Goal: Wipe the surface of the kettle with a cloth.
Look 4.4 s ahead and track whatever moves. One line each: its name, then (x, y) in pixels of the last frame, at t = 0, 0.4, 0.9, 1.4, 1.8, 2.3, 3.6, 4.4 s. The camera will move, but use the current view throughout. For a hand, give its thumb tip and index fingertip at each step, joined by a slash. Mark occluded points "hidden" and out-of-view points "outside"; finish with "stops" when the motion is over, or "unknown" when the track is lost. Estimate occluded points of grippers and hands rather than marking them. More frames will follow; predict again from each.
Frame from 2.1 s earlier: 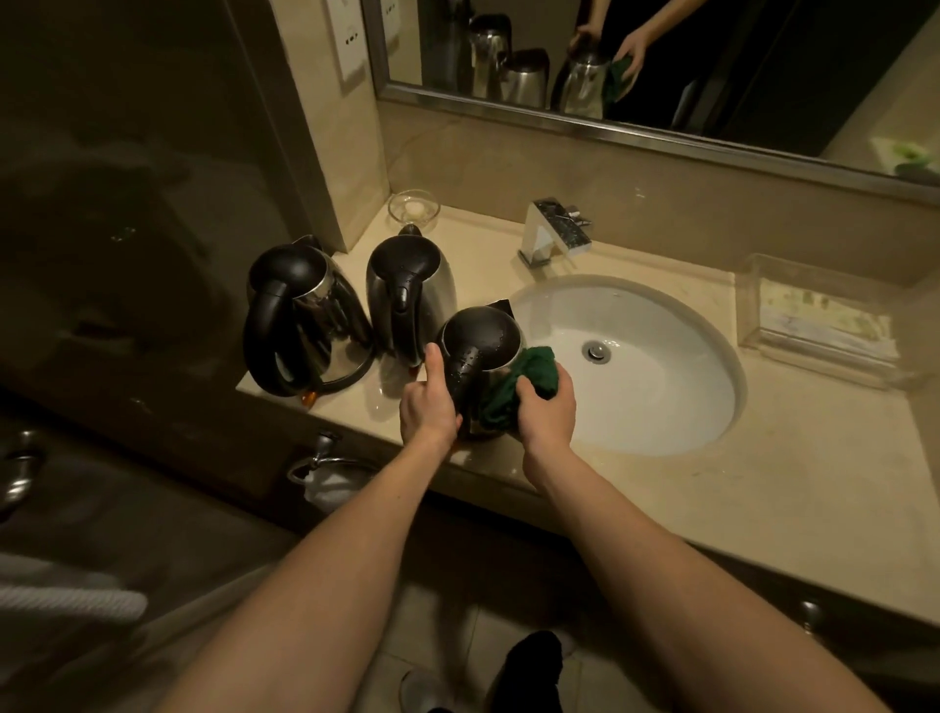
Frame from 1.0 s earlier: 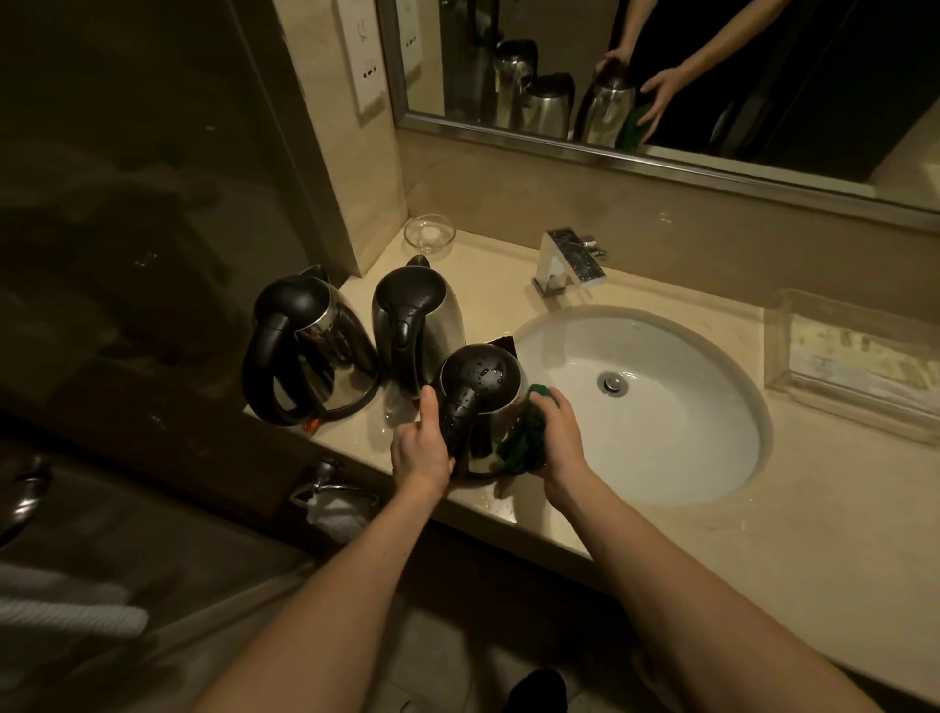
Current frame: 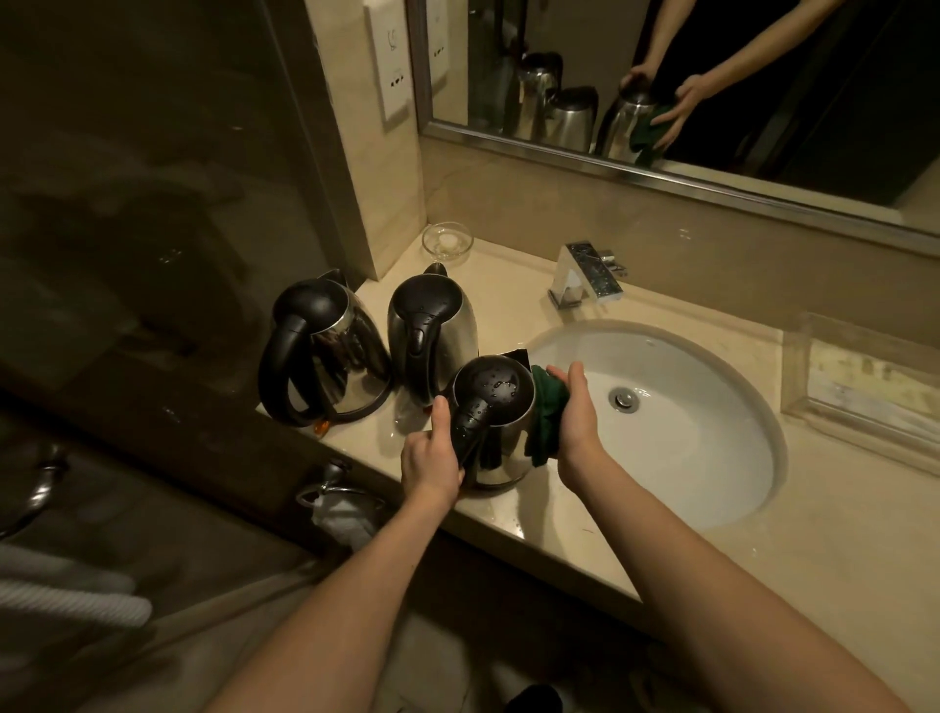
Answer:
shiny steel kettle with black lid: (492, 418) (493, 420) (475, 407) (474, 418) (464, 419) (490, 416) (486, 417) (492, 411)
green cloth: (546, 413) (540, 446) (509, 382) (516, 369) (507, 374) (526, 441) (543, 431) (550, 406)
left hand: (437, 394)/(446, 429) (438, 392)/(451, 428) (430, 402)/(441, 419) (428, 392)/(445, 427) (427, 398)/(448, 423) (434, 389)/(454, 431) (430, 385)/(436, 437) (432, 367)/(431, 427)
right hand: (572, 367)/(539, 376) (575, 395)/(529, 410) (473, 394)/(483, 371) (493, 372)/(510, 355) (474, 379)/(487, 360) (561, 400)/(532, 411) (575, 377)/(528, 405) (586, 349)/(530, 377)

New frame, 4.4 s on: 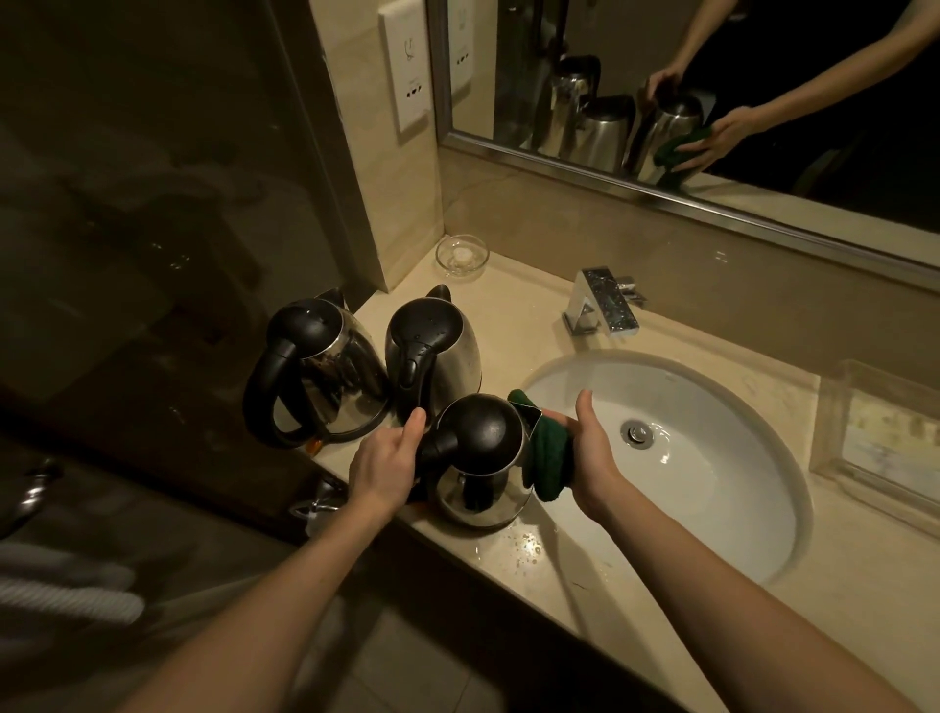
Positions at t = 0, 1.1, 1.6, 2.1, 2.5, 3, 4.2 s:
shiny steel kettle with black lid: (479, 457) (484, 460) (481, 459) (479, 462) (482, 460) (483, 456) (547, 357)
green cloth: (546, 450) (546, 441) (523, 414) (526, 413) (549, 433) (586, 444) (650, 425)
left hand: (417, 408)/(414, 467) (418, 393)/(415, 443) (429, 379)/(416, 434) (416, 388)/(413, 436) (416, 384)/(415, 437) (428, 390)/(422, 440) (501, 322)/(522, 370)
right hand: (589, 393)/(528, 416) (550, 373)/(506, 415) (518, 354)/(483, 401) (521, 347)/(485, 398) (574, 364)/(526, 405) (643, 386)/(577, 403) (714, 369)/(642, 389)

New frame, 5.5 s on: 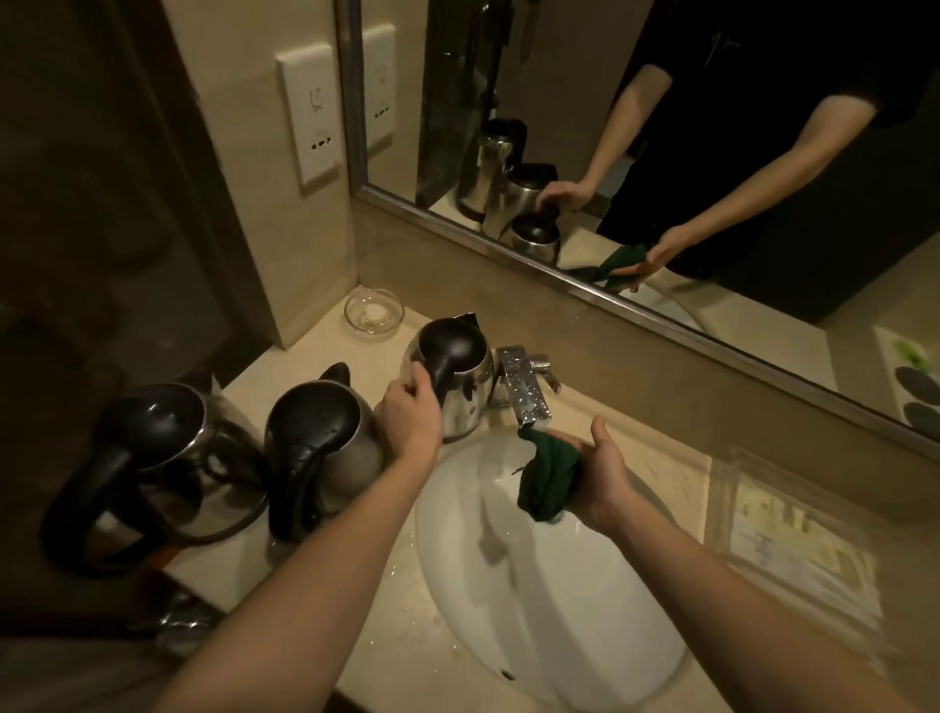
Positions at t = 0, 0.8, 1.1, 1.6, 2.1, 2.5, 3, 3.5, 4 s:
brushed steel kettle with black lid: (323, 448) (317, 449) (314, 456) (324, 499) (333, 515) (330, 515) (332, 515) (313, 528) (324, 516)
green cloth: (548, 473) (432, 537) (412, 556) (359, 559) (359, 585) (359, 575) (365, 586) (376, 544) (381, 546)
left hand: (410, 359)/(423, 388) (264, 455)/(285, 472) (281, 447)/(316, 499) (292, 502)/(323, 539) (291, 514)/(323, 558) (284, 514)/(321, 569) (278, 515)/(309, 537) (259, 513)/(292, 558) (274, 486)/(284, 542)
right hand: (594, 417)/(534, 440) (498, 479)/(433, 491) (480, 501)/(415, 510) (423, 512)/(358, 514) (412, 542)/(347, 543) (416, 532)/(353, 548) (419, 535)/(367, 536) (418, 496)/(379, 490) (420, 495)/(383, 490)

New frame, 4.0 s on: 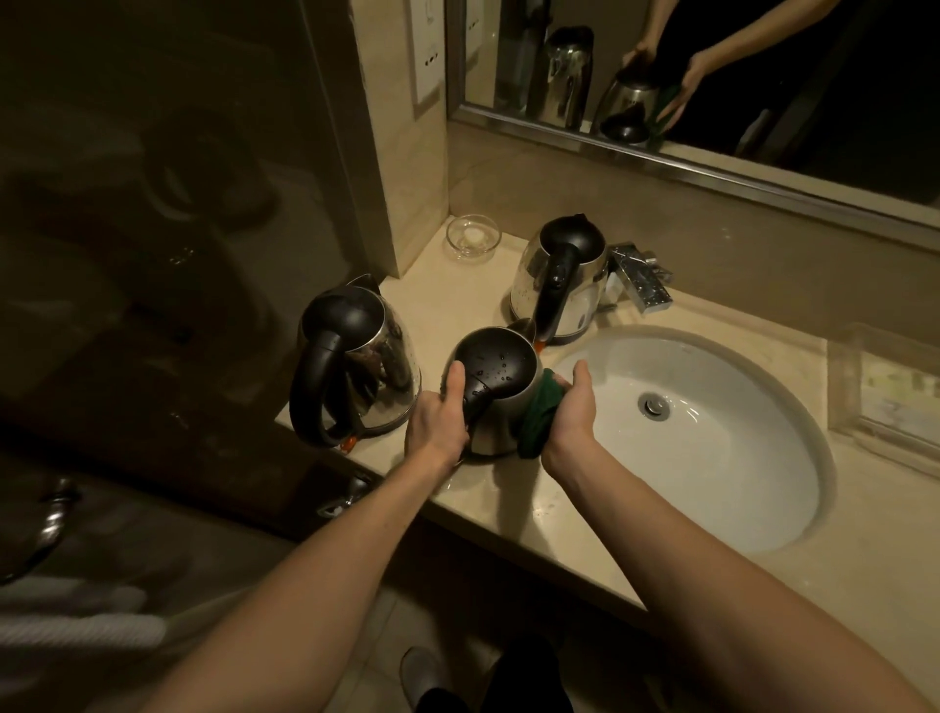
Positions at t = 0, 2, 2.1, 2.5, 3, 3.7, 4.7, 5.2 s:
brushed steel kettle with black lid: (493, 387) hidden (467, 392) (486, 387) (495, 388) (495, 387) (508, 404) (514, 408)
green cloth: (540, 413) (504, 350) (496, 342) (517, 380) (540, 416) (545, 414) (574, 409) (573, 407)
right hand: (574, 363)/(532, 370) (448, 359)/(450, 344) (459, 352)/(451, 346) (539, 345)/(527, 333) (588, 369)/(530, 373) (586, 359)/(532, 374) (607, 340)/(543, 370) (592, 338)/(535, 375)

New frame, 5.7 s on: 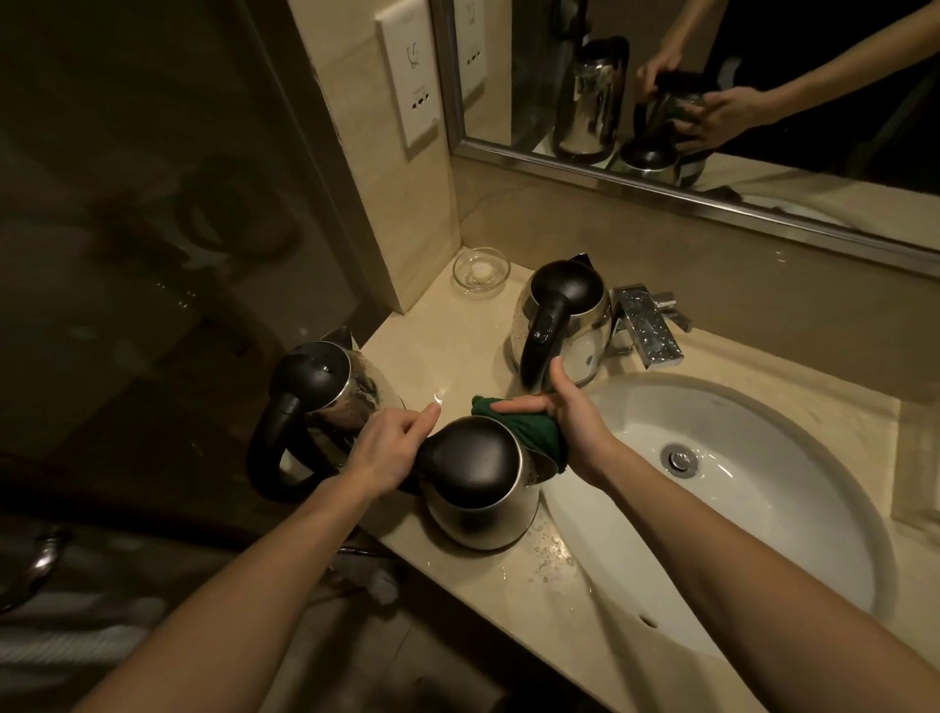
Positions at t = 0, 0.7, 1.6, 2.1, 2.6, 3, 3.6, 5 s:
brushed steel kettle with black lid: (477, 479) (477, 477) (476, 475) (471, 471) (460, 482) (445, 431) (463, 350) (442, 340)
green cloth: (532, 431) (520, 422) (550, 445) (604, 474) (614, 482) (626, 479) (631, 440) (485, 489)
left hand: (437, 405)/(409, 446) (431, 395)/(401, 434) (425, 392)/(403, 439) (421, 399)/(408, 456) (405, 422)/(403, 484) (384, 398)/(412, 438) (413, 336)/(446, 370) (251, 381)/(269, 393)
right hand: (554, 364)/(498, 417) (514, 364)/(476, 410) (584, 378)/(526, 415) (670, 413)/(599, 424) (681, 418)/(605, 429) (688, 413)/(613, 428) (687, 373)/(620, 395) (529, 420)/(476, 437)

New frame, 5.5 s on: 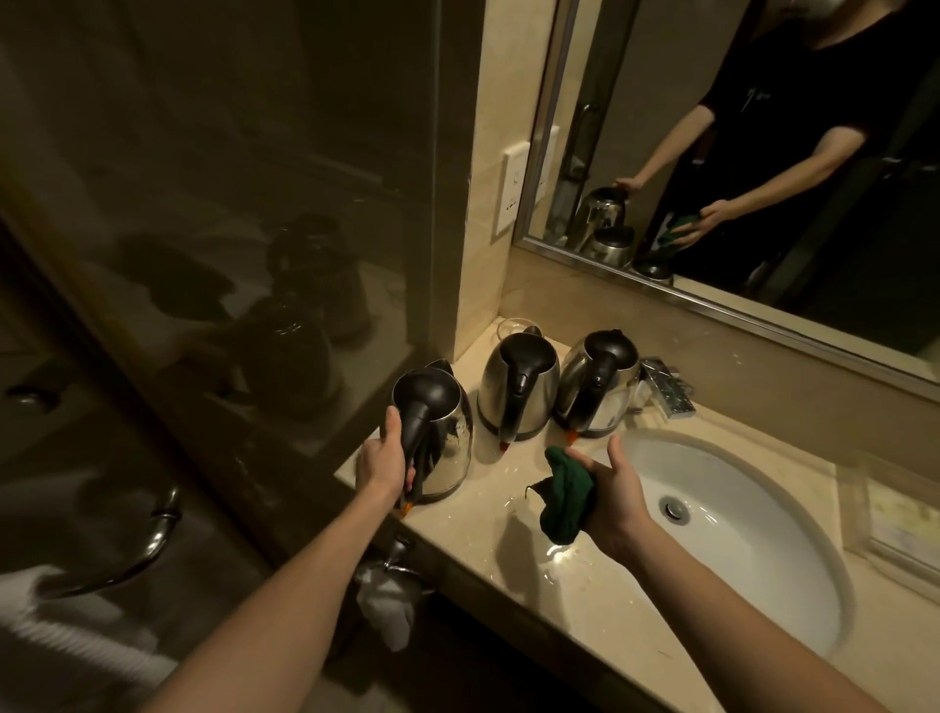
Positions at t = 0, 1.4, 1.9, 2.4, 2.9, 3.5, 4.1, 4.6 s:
large steel kettle with black handle: (429, 432) (535, 470) (548, 462) (548, 459) (548, 460) (548, 458) (550, 461) (547, 469)
green cloth: (566, 495) (600, 514) (587, 498) (581, 505) (580, 510) (575, 507) (594, 493) (589, 514)
left hand: (391, 407)/(413, 458) (530, 461)/(544, 512) (530, 448)/(546, 493) (538, 447)/(532, 485) (542, 448)/(534, 495) (543, 451)/(536, 499) (548, 451)/(552, 505) (534, 452)/(541, 501)
right hand: (607, 435)/(553, 452) (653, 468)/(596, 472) (629, 457)/(585, 450) (623, 463)/(575, 465) (619, 473)/(571, 474) (616, 470)/(576, 471) (634, 454)/(589, 454) (637, 464)/(578, 472)

